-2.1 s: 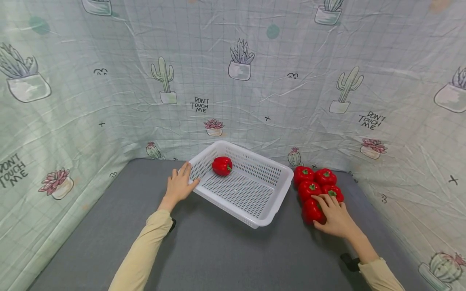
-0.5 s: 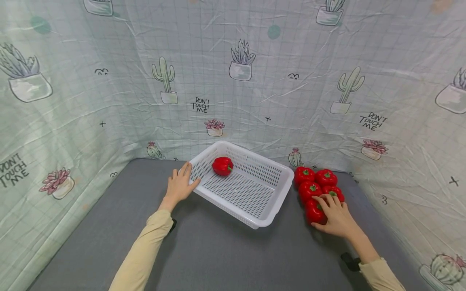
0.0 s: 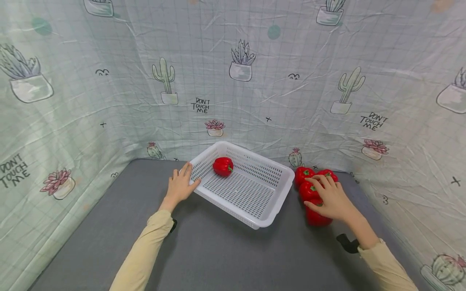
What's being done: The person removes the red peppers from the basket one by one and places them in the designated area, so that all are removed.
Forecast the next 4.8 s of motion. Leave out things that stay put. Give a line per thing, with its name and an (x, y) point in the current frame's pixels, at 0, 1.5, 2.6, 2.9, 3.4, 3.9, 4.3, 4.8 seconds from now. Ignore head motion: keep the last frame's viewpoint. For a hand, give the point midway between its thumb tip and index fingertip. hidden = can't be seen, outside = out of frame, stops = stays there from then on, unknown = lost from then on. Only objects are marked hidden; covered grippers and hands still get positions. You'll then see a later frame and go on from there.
red bell pepper: (223, 167) (223, 167) (223, 167) (222, 167) (223, 167) (224, 168) (229, 166) (232, 164)
right hand: (306, 193) (237, 146) (222, 162) (219, 166) (222, 169) (222, 170) (226, 168) (228, 166)

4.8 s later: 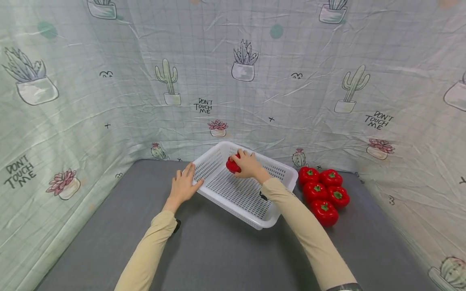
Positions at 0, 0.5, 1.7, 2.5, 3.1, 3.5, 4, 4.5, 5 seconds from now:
red bell pepper: (234, 164) (233, 163) (256, 177) (274, 189) (289, 195) (302, 200) (323, 206) (343, 205) (353, 205)
right hand: (231, 166) (230, 167) (250, 183) (266, 192) (280, 197) (293, 201) (319, 201) (336, 200) (346, 199)

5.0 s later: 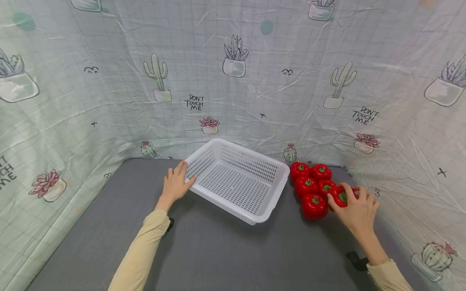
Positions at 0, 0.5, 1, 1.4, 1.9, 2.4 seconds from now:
red bell pepper: (343, 197) (344, 197) (341, 202) (340, 204) (336, 208) (337, 209)
right hand: (336, 191) (338, 192) (336, 196) (337, 197) (334, 199) (341, 200)

